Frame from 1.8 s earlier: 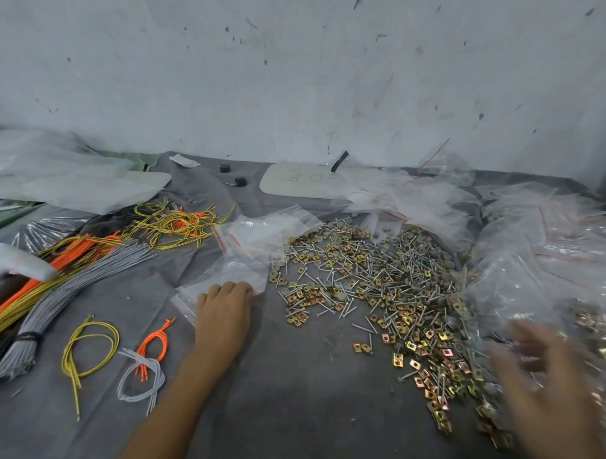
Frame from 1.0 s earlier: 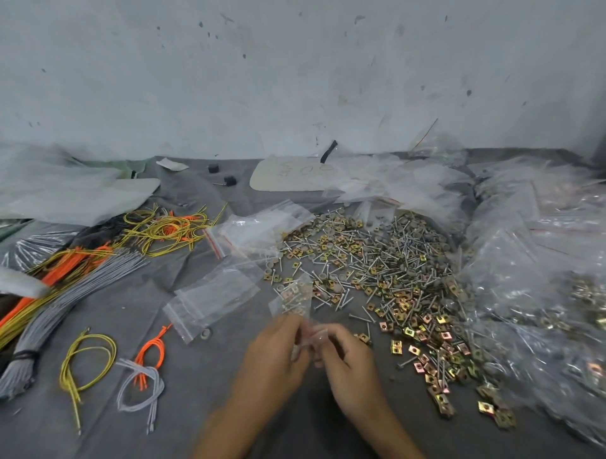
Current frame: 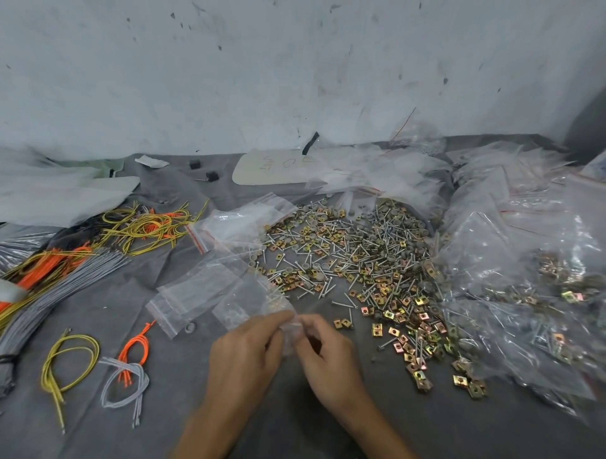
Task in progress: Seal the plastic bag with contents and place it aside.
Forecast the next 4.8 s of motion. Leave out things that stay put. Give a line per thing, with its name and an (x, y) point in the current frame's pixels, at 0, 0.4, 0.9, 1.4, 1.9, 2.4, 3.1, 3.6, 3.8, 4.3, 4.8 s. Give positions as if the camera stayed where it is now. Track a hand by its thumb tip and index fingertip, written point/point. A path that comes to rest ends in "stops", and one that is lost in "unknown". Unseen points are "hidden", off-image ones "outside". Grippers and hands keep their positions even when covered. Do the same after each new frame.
small clear zip bag: (252, 308) (234, 325) (231, 332) stops
square brass clip nut: (338, 324) (338, 323) (325, 319) (312, 314) hidden hidden hidden hidden hidden hidden hidden
left hand: (278, 328)/(293, 312) (259, 332)/(268, 318) (266, 337)/(274, 309) (268, 336)/(276, 308) (269, 335)/(271, 308) (269, 337)/(276, 310) stops
right hand: (293, 331)/(289, 322) (333, 324)/(329, 308) (335, 323)/(338, 325) (315, 319)/(312, 309) (281, 333)/(280, 329) (337, 326)/(337, 326) (282, 342)/(279, 334) (362, 313)/(363, 302) (361, 310)/(359, 301) (356, 306)/(354, 297) (363, 297)/(354, 294)

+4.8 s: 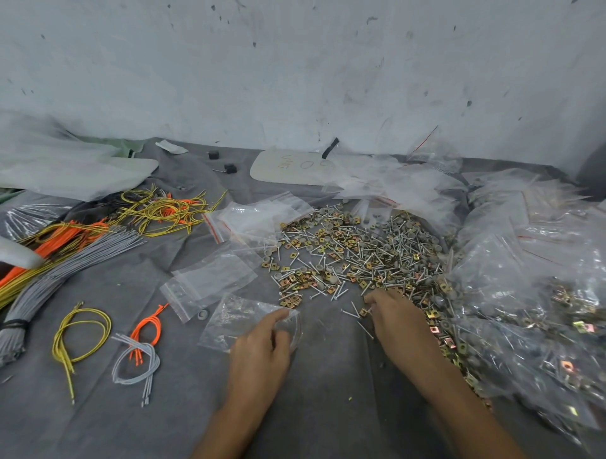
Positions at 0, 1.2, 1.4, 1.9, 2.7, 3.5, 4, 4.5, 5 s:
right hand: (376, 304)/(367, 300) (357, 284)/(354, 276) (368, 285)/(358, 282) (338, 298)/(331, 300) (321, 291)/(319, 290) (332, 292)/(336, 294) (315, 305)/(317, 305) (288, 333)/(282, 328) (360, 303)/(356, 304)

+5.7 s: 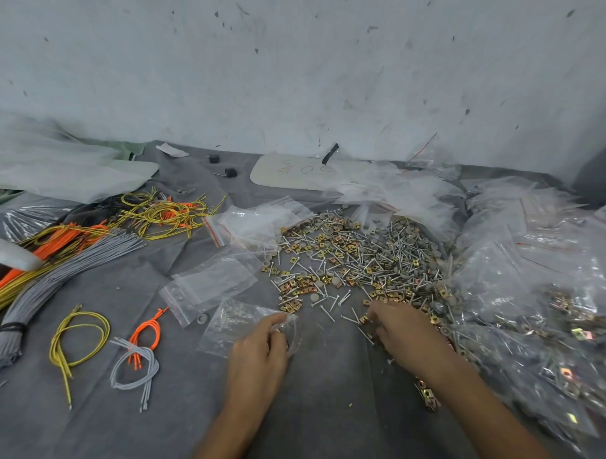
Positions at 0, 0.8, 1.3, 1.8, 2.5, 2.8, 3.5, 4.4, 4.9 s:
thin silver screw: (350, 320) (350, 320) (350, 320) (350, 320) (350, 320) (350, 320) (350, 320) (350, 320) (328, 327)
right hand: (383, 326)/(369, 317) (287, 339)/(282, 336) (305, 288)/(302, 281) (313, 285)/(313, 287) (284, 339)/(286, 338) (314, 296)/(315, 298) (314, 304)/(317, 301) (287, 340)/(293, 339) (334, 314)/(340, 318)

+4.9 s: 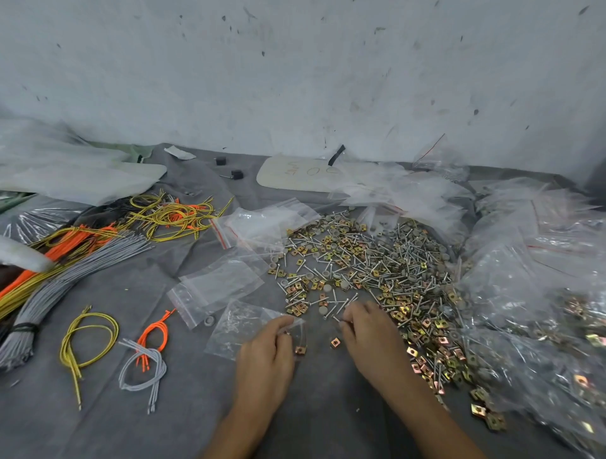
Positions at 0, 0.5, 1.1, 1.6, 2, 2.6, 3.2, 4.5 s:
thin silver screw: (333, 331) (308, 339) hidden hidden hidden hidden hidden hidden
left hand: (281, 334)/(293, 318) (281, 332)/(292, 316) (281, 333)/(295, 316) (287, 318)/(299, 305) (285, 322)/(296, 303) (282, 321)/(295, 303) (283, 321)/(297, 306) (279, 322)/(295, 308)
right hand: (341, 318)/(347, 321) (315, 337)/(321, 346) (347, 305)/(338, 297) (342, 309)/(346, 310) (334, 302)/(334, 310) (301, 333)/(293, 329) (344, 325)/(345, 323) (307, 333)/(306, 336)

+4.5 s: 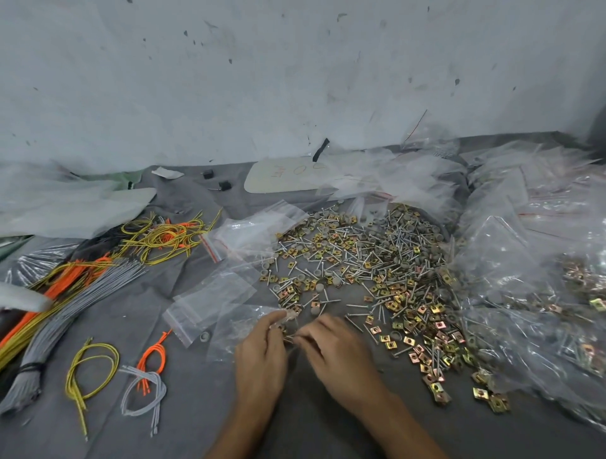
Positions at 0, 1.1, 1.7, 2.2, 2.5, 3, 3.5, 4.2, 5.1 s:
thin silver screw: hidden hidden (346, 325) (346, 325) (346, 325) (338, 322) (327, 324) hidden hidden
right hand: (297, 337)/(299, 340) (353, 326)/(359, 327) (299, 344)/(291, 337) (295, 346)/(283, 335) (347, 317)/(356, 303) (346, 319)/(343, 310) (335, 315)/(330, 318) (290, 338)/(275, 327) (290, 334)/(281, 330)

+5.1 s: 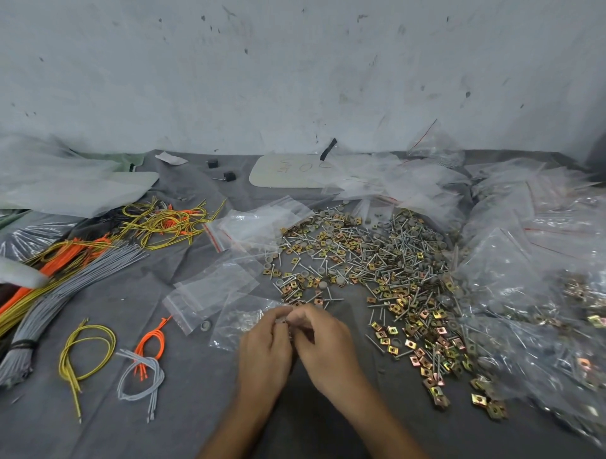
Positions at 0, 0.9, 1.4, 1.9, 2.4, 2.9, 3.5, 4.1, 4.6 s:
left hand: (279, 325)/(296, 312) (272, 326)/(291, 304) (277, 326)/(287, 303) (278, 326)/(289, 304) (278, 327)/(290, 304) (278, 325)/(292, 304) (273, 323)/(287, 305) (276, 325)/(289, 304) (277, 320)/(288, 297)
right hand: (294, 329)/(285, 325) (292, 331)/(295, 328) (325, 333)/(325, 321) (341, 320)/(336, 318) (330, 287)/(326, 290) (324, 287)/(326, 286) (292, 327)/(293, 328) (335, 228)/(325, 228) (334, 223)/(335, 230)

